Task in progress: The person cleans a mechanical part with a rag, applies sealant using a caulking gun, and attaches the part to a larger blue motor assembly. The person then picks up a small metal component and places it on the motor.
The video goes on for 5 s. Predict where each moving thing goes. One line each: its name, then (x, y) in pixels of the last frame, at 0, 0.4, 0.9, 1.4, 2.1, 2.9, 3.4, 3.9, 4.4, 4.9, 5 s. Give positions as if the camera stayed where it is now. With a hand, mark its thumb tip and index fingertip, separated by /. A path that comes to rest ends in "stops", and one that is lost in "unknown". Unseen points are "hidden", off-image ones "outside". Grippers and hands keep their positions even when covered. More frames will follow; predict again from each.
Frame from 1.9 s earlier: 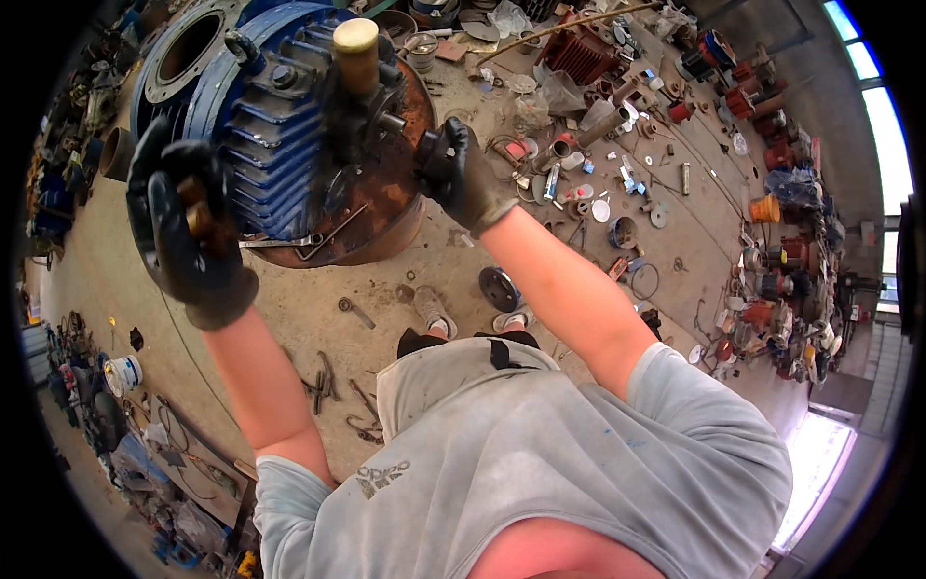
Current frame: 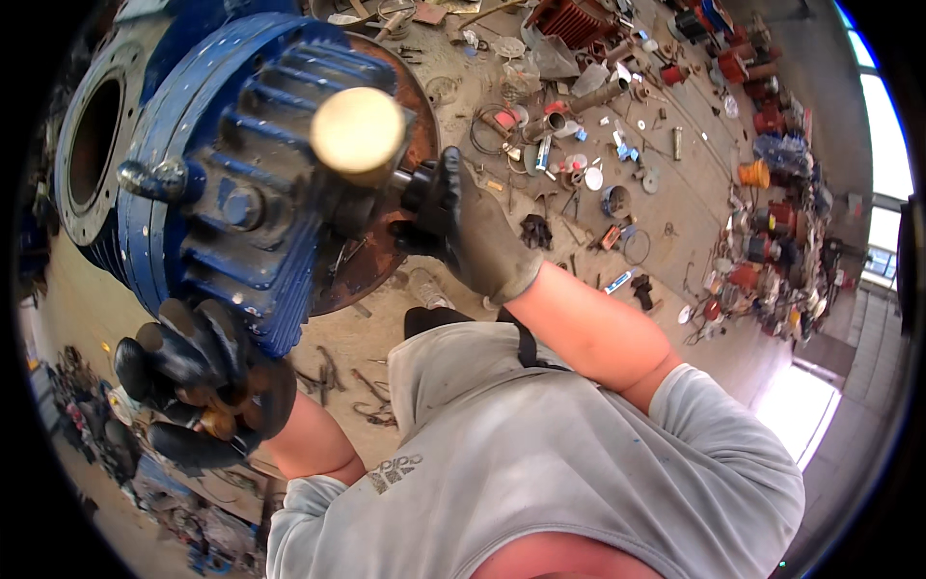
brown star-shaped coupling insert: (227, 410) (219, 389) (207, 385) (398, 323) hidden hidden hidden hidden hidden hidden hidden
left hand: (160, 446)/(122, 342) (144, 409)/(126, 309) (188, 333)/(128, 372) (396, 291)/(407, 248) (568, 243)/(590, 255) (528, 314)/(548, 315) (525, 480)/(530, 479) (488, 451)/(498, 452) (458, 464)/(467, 467) (435, 433)/(429, 433) (390, 447)/(389, 448)
right hand: (460, 152)/(410, 170) (501, 151)/(494, 122) (486, 194)/(499, 172) (538, 244)/(545, 225) (597, 315)/(602, 279) (582, 305)/(566, 287) (626, 290)/(627, 285) (567, 281)/(567, 275) (615, 326)/(613, 317) (611, 294)/(611, 288) (579, 310)/(575, 311)

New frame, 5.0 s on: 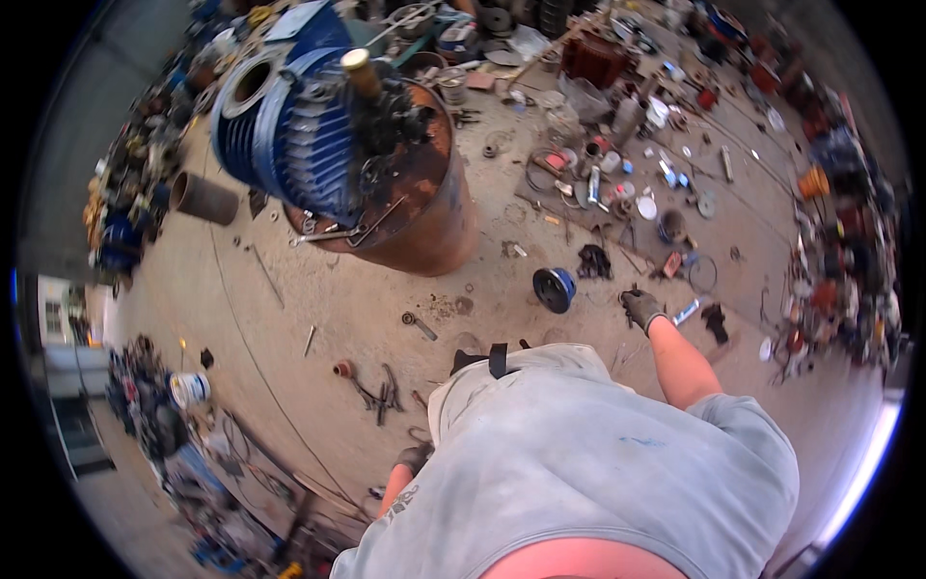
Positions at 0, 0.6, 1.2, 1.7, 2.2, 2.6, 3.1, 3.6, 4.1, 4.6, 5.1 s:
short steel rod: (660, 307) (660, 307) (660, 307) (660, 307) (660, 307) (636, 326) (615, 341) (683, 383) (553, 166) (486, 126) (514, 133)
left hand: (441, 430)/(443, 436) (409, 331)/(402, 329) (457, 307)/(440, 305) (445, 340)/(434, 344) (413, 367)/(397, 365) (448, 373)/(436, 378) (445, 387)/(434, 395) (426, 335)/(414, 334) (348, 177)/(371, 158) (359, 197)/(365, 179) (358, 200)/(363, 180)
right hand: (641, 293)/(640, 298) (581, 481)/(572, 486) (625, 444)/(643, 467) (631, 389)/(633, 392) (650, 305)/(661, 306) (635, 326)/(641, 329) (617, 338)/(626, 342) (689, 380)/(688, 380) (566, 184)/(578, 180) (484, 138)/(510, 137) (505, 148)/(529, 151)

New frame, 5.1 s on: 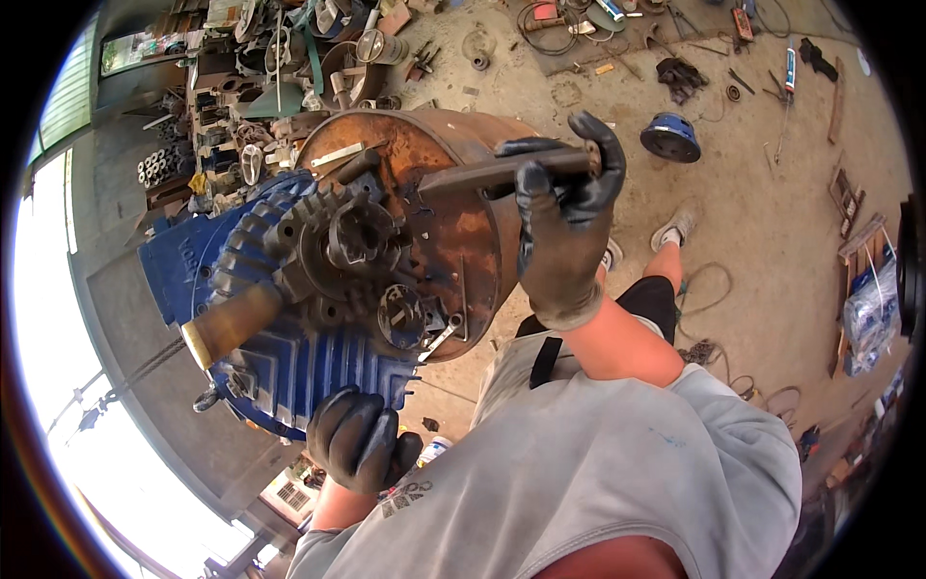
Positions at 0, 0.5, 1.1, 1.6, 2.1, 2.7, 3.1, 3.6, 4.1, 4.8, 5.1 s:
short steel rod: (506, 171) (447, 217) (448, 216) (511, 160) (444, 207) (441, 205) (651, 174) (757, 239) (701, 308) (670, 348) (648, 349)
left hand: (409, 431)/(389, 414) (409, 425)/(389, 410) (384, 430)/(383, 408) (383, 428)/(381, 407) (382, 430)/(382, 407) (383, 421)/(382, 400) (416, 424)/(397, 412) (512, 208)/(476, 198) (748, 339)/(659, 315) (727, 385)/(730, 384) (700, 390)/(698, 386)
right hand: (510, 179)/(543, 124) (461, 210)/(496, 151) (460, 210)/(506, 147) (477, 188)/(522, 124) (440, 216)/(482, 154) (437, 220)/(477, 148) (660, 173)/(690, 127) (766, 241)/(785, 185) (700, 332)/(689, 310) (668, 353)/(671, 346) (653, 357)/(636, 341)

